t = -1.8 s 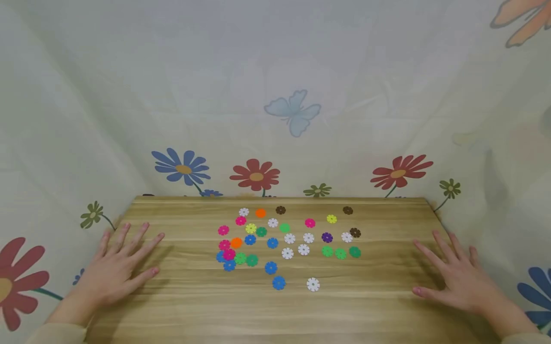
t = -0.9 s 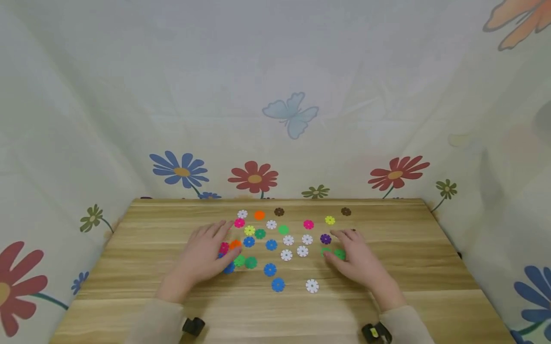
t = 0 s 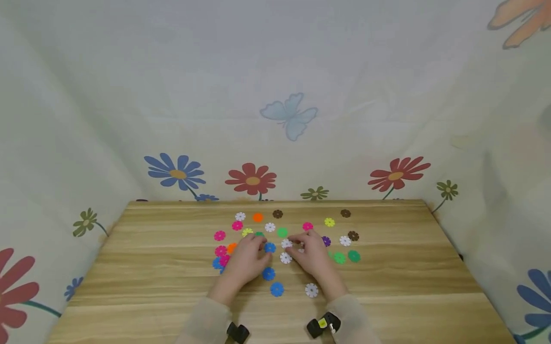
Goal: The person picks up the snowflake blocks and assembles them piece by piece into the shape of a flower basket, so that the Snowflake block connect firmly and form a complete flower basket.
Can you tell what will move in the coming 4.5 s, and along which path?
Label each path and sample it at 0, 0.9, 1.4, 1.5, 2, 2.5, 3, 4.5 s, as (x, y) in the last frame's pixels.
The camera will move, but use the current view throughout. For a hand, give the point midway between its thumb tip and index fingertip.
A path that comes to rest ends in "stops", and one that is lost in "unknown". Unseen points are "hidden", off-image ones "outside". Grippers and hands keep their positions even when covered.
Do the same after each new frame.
white snowflake block: (287, 245) (298, 250) (294, 246) stops
blue snowflake block: (269, 247) (273, 252) (283, 243) (284, 244) (285, 246) (287, 245) (287, 242) (289, 237)
dark green snowflake block: (259, 235) (259, 235) (259, 235) (259, 235) (259, 235) (259, 235) (259, 235) (285, 242)
left hand: (262, 247) (267, 250) (274, 242) stops
right hand: (280, 242) (292, 243) (287, 241) stops

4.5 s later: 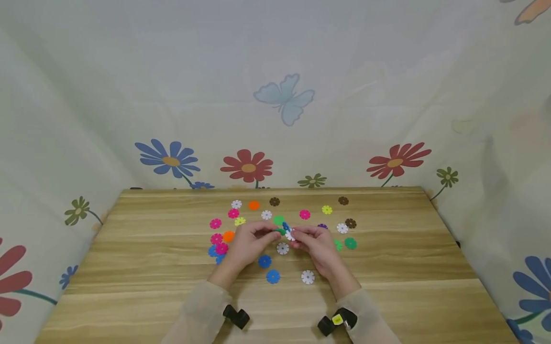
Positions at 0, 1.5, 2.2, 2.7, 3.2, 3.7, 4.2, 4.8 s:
blue snowflake block: (286, 226) (286, 225) (285, 228) (294, 225) (289, 225) (290, 225) (290, 226) (299, 229)
dark green snowflake block: (282, 231) (281, 230) (281, 232) (288, 228) (282, 228) (282, 227) (283, 227) (292, 226)
blue snowflake block: (264, 261) (264, 261) (264, 261) (265, 258) (276, 233) (283, 232) (283, 233) (287, 230)
left hand: (273, 231) (273, 230) (274, 233) (260, 255) (267, 230) (273, 232) (273, 231) (275, 245)

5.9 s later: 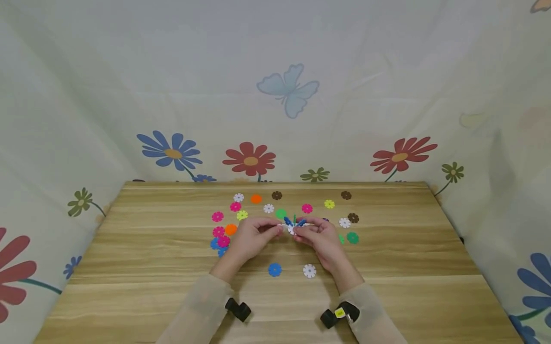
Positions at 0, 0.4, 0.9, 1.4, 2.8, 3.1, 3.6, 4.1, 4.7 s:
dark green snowflake block: (294, 220) (295, 219) (294, 221) (294, 224) (304, 227) hidden hidden hidden hidden
blue snowflake block: (275, 269) (275, 269) (275, 269) (275, 269) (274, 241) (277, 229) (281, 230) (281, 228) (285, 225)
left hand: (276, 226) (276, 226) (278, 229) (280, 231) (270, 243) (270, 227) (274, 229) unknown

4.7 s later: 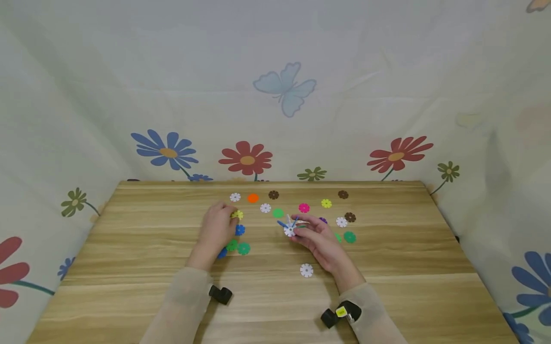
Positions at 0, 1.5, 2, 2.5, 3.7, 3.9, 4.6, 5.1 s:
blue snowflake block: hidden hidden hidden (298, 234) (295, 232) (294, 233) (296, 235) (286, 240)
blue snowflake block: (282, 225) (284, 220) (289, 219) (288, 217) (288, 213) (287, 214) (289, 216) (290, 221)
yellow snowflake block: (238, 215) (283, 227) (285, 223) stops
orange snowflake block: (226, 229) (226, 229) (226, 227) (226, 226) (280, 222) (281, 223) (283, 225) (278, 228)
left hand: (231, 214) (276, 230) (245, 222) (227, 225) (271, 223) (272, 225) (275, 227) (231, 206)

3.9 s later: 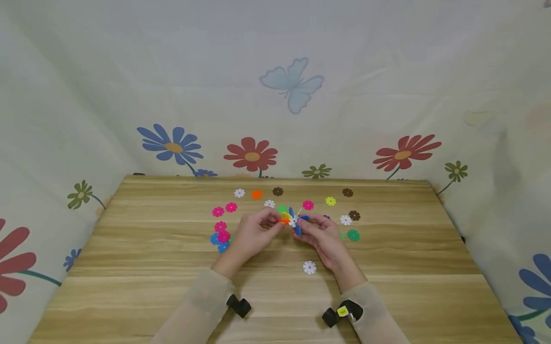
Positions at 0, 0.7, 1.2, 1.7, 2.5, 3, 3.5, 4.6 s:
blue snowflake block: (298, 230) (299, 232) (290, 237) (289, 237) (293, 228) (288, 230) (294, 230) (293, 236)
white snowflake block: (300, 212) (301, 214) (301, 222) (300, 222) (305, 214) (302, 218) (307, 219) (308, 224)
blue snowflake block: (291, 211) (293, 213) (294, 218) (294, 218) (299, 212) (298, 214) (302, 214) (304, 219)
yellow snowflake block: (286, 215) (287, 216) (286, 218) (286, 218) (293, 210) (291, 212) (296, 212) (299, 217)
pink snowflake block: (231, 207) (231, 207) (231, 207) (228, 214) (284, 219) (283, 224) (287, 224) (290, 228)
pink snowflake block: (218, 211) (218, 211) (218, 211) (218, 211) (218, 211) (218, 211) (218, 211) (273, 223)
left hand: (276, 222) (279, 224) (235, 202) (225, 211) (272, 220) (276, 223) (247, 210) (263, 217)

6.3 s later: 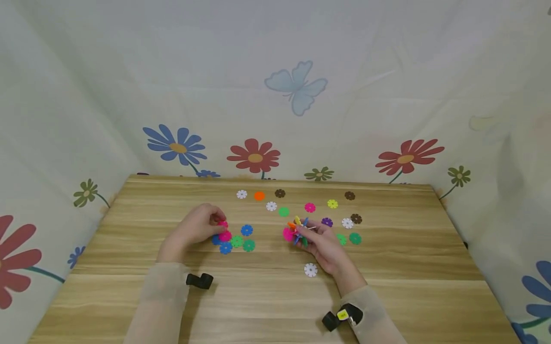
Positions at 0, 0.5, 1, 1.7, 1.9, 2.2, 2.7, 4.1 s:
blue snowflake block: (306, 222) (301, 222) (298, 220) (297, 219) (297, 218) (297, 219) (299, 220) (289, 223)
yellow snowflake block: (298, 221) (293, 223) (292, 222) (290, 220) (289, 221) (291, 222) (292, 221) (284, 231)
orange snowflake block: (292, 226) (288, 228) (288, 230) (287, 229) (286, 230) (288, 230) (289, 231) (288, 238)
pink snowflake block: (288, 234) (286, 238) (288, 241) (286, 240) (286, 241) (286, 241) (287, 241) (293, 249)
pink snowflake block: (223, 226) (223, 221) (227, 221) (276, 225) (279, 227) (281, 227) (283, 226) (281, 241)
light green snowflake block: (237, 242) (237, 242) (237, 242) hidden hidden hidden hidden (279, 226)
left hand: (220, 224) (220, 221) (223, 220) (269, 220) stops

